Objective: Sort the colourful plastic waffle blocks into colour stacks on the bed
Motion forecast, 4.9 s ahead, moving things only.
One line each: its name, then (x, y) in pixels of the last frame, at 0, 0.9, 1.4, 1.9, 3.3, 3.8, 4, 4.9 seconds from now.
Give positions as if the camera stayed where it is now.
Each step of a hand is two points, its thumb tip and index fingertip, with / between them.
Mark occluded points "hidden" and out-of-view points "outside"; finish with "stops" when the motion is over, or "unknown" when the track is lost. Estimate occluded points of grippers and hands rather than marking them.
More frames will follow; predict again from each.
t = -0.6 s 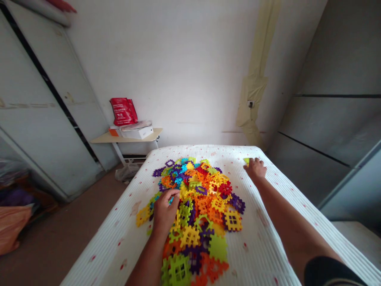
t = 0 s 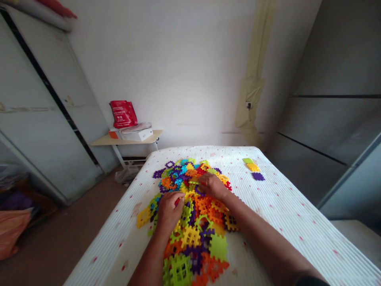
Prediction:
solid lime green waffle block: hidden hidden (212, 170) (223, 160) (246, 158) stops
right hand: (200, 185)/(199, 187) (200, 197)/(199, 194) (208, 171)/(215, 170) (221, 162)/(225, 157) (245, 160)/(248, 158) (251, 156)/(257, 159) (247, 165)/(255, 163) (250, 168)/(257, 166)

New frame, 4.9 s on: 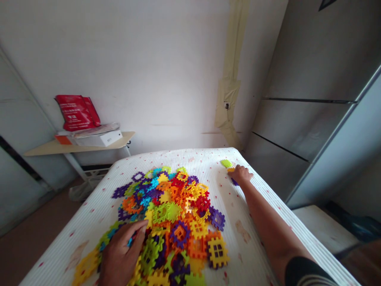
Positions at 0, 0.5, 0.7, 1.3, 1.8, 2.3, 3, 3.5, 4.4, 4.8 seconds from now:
solid yellow waffle block: hidden hidden hidden hidden hidden hidden (158, 206) (138, 235) (225, 167) (232, 168)
left hand: (146, 228)/(147, 224) (145, 229)/(147, 224) (144, 229)/(146, 225) (144, 228)/(146, 224) (140, 228)/(145, 223) (133, 228)/(140, 221) (136, 226)/(142, 219) (139, 226)/(141, 219) (134, 225)/(136, 220) (135, 224)/(137, 219)
right hand: (229, 172)/(236, 169) (223, 160)/(226, 156) (220, 163)/(222, 158) (223, 165)/(223, 161) (218, 159)/(220, 154) (167, 198)/(165, 197) (167, 211)/(158, 188) (154, 233)/(139, 206) (222, 168)/(227, 165) (229, 170)/(236, 169)

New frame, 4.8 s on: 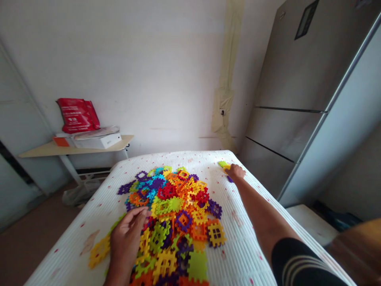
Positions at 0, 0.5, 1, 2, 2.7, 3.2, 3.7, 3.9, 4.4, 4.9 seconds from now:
solid yellow waffle block: hidden hidden hidden (167, 179) (157, 218) (156, 222) (157, 223) (156, 223) (168, 204) (228, 167)
right hand: (225, 169)/(231, 169) (225, 171)/(230, 169) (207, 166)/(208, 161) (173, 180)/(170, 179) (166, 224)/(163, 222) (166, 229)/(161, 224) (166, 230)/(161, 224) (160, 239)/(158, 220) (171, 214)/(170, 195) (227, 168)/(230, 167)

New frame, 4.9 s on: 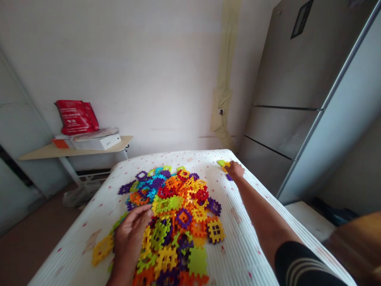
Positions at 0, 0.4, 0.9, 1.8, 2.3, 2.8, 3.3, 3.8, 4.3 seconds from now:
left hand: (152, 211)/(149, 207) (152, 210)/(149, 207) (151, 211)/(149, 207) (151, 210)/(148, 206) (152, 210)/(149, 207) (152, 211)/(149, 208) (151, 210)/(148, 207) (150, 211)/(150, 209) (171, 207)/(174, 206)
right hand: (226, 166)/(229, 165) (225, 168)/(229, 166) (224, 169)/(228, 166) (249, 174)/(246, 174) (247, 174)/(244, 175) (247, 174)/(244, 174) (246, 175)/(244, 175) (245, 176)/(244, 175) (239, 177)/(238, 177)

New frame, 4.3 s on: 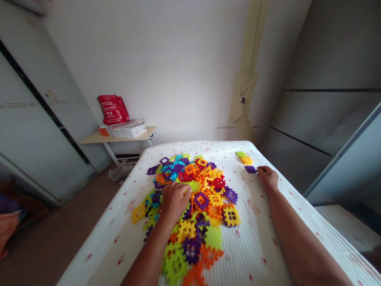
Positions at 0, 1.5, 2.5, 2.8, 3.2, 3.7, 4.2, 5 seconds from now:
solid lime green waffle block: (193, 186) (190, 182) (218, 157) (243, 149) (241, 151) stops
left hand: (190, 189)/(193, 189) (186, 183)/(184, 175) (194, 187)/(192, 184) (194, 187)/(195, 187) (194, 188)/(195, 188) (193, 188)/(195, 188) (191, 190)/(196, 190) (177, 181)/(176, 183)
right hand: (259, 170)/(258, 169) (198, 187)/(192, 180) (217, 162)/(220, 155) (241, 152)/(245, 150) (240, 153)/(243, 152) (239, 156)/(243, 153) (227, 168)/(225, 168) (227, 177)/(226, 181)

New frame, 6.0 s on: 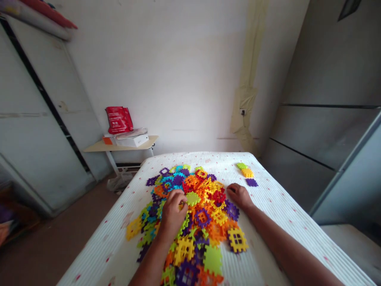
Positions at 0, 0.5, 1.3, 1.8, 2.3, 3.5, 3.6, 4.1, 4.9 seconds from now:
solid lime green waffle block: (192, 199) (198, 200) (213, 190) (244, 159) (240, 162) (240, 166) stops
solid lime green waffle block: hidden hidden hidden hidden hidden hidden hidden (163, 193) (179, 192)
left hand: (182, 203)/(186, 204) (191, 205)/(193, 208) (198, 209)/(198, 206) (198, 210)/(199, 209) (198, 210)/(199, 210) (165, 193)/(166, 190) (163, 198)/(164, 195) (160, 197)/(157, 196) (178, 202)/(174, 190)
right hand: (228, 189)/(226, 192) (196, 209)/(199, 203) (212, 197)/(212, 191) (242, 161)/(245, 160) (240, 165)/(242, 163) (235, 193)/(234, 192) (235, 193)/(235, 192) (236, 193)/(238, 198) (236, 193)/(238, 198)

